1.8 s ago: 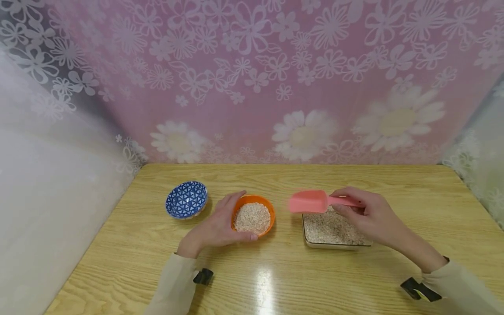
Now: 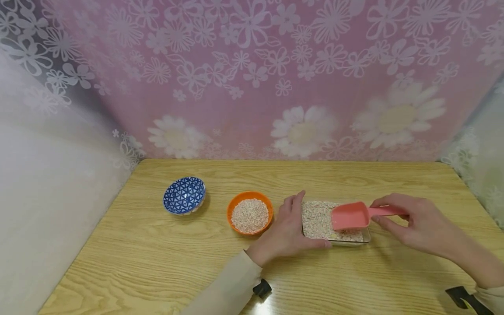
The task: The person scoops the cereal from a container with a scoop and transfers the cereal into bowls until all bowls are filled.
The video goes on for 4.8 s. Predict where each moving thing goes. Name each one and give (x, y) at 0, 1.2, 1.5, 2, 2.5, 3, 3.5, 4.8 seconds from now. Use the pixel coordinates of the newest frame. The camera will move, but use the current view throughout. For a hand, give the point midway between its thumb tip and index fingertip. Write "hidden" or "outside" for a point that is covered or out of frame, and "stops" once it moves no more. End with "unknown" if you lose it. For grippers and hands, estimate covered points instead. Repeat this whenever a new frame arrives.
pink plastic scoop: (358, 215) (361, 220) (357, 223) (350, 225) (346, 222) (349, 219) (355, 216) (351, 199)
right hand: (377, 216) (366, 214) (366, 220) (360, 226) (358, 224) (365, 220) (375, 217) (373, 202)

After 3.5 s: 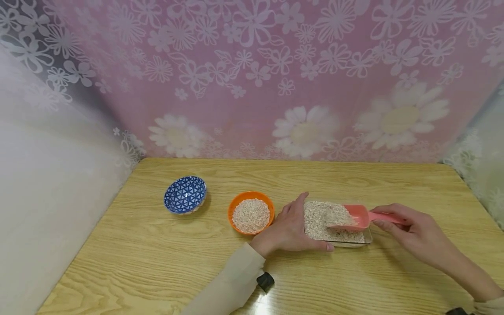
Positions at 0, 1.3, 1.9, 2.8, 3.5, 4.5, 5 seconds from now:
pink plastic scoop: (357, 217) (353, 200) (338, 196) (302, 198) (272, 206) (264, 207) (264, 199)
left hand: (325, 216) (269, 197) (255, 206) stops
right hand: (377, 219) (375, 204) (360, 198) (324, 198) (288, 208) (285, 209) (285, 205)

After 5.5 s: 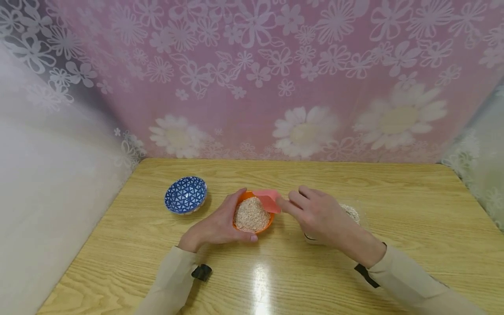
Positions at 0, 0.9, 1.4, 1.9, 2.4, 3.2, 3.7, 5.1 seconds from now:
pink plastic scoop: (269, 200) (329, 199) (344, 211) (351, 219) stops
orange bowl: (253, 214) (254, 213) (255, 209) (262, 179) (266, 175) stops
left hand: (256, 211) (258, 211) (261, 207) (267, 179) (269, 172) (249, 170) (203, 184) (194, 195)
right hand: (288, 202) (350, 202) (363, 212) (369, 217) (369, 219) (369, 220) stops

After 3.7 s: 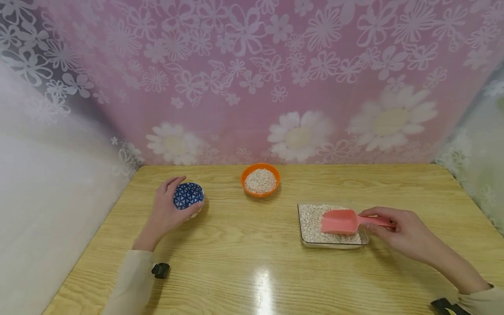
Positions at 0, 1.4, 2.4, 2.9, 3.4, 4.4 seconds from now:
blue and white patterned bowl: (184, 200) (185, 200) (213, 206) (238, 215) (251, 221) (248, 220)
left hand: (200, 190) (192, 200) (219, 207) (242, 216) (253, 219) (277, 206)

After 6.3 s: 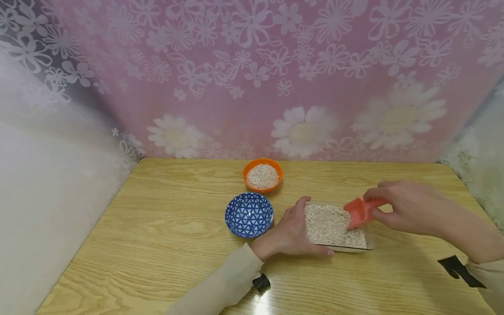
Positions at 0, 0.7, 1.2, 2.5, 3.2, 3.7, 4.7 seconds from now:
pink plastic scoop: (361, 211) (351, 221) (347, 221) (359, 216) (357, 207) (347, 203) (308, 206)
blue and white patterned bowl: (249, 215) (249, 215) (249, 215) (249, 215) (249, 215) (251, 216) (265, 219)
left hand: (327, 222) (327, 220) (328, 221) (322, 217) (254, 207) (252, 214) (265, 217)
right hand: (370, 209) (362, 222) (360, 223) (377, 218) (375, 212) (367, 208) (328, 208)

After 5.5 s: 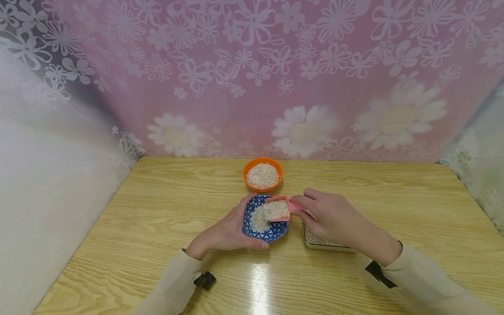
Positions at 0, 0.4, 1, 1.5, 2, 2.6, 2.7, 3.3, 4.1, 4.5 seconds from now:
pink plastic scoop: (280, 208) (283, 210) (281, 212) (294, 206) (322, 211) (335, 224) (335, 226) (351, 224) (371, 222) (367, 223)
left hand: (267, 216) (267, 216) (266, 215) (261, 213) (262, 205) (290, 206) (294, 207) (316, 214) (326, 218) (327, 219)
right hand: (298, 210) (297, 210) (297, 212) (311, 209) (340, 214) (354, 223) (353, 225) (367, 223) (381, 218) (376, 219)

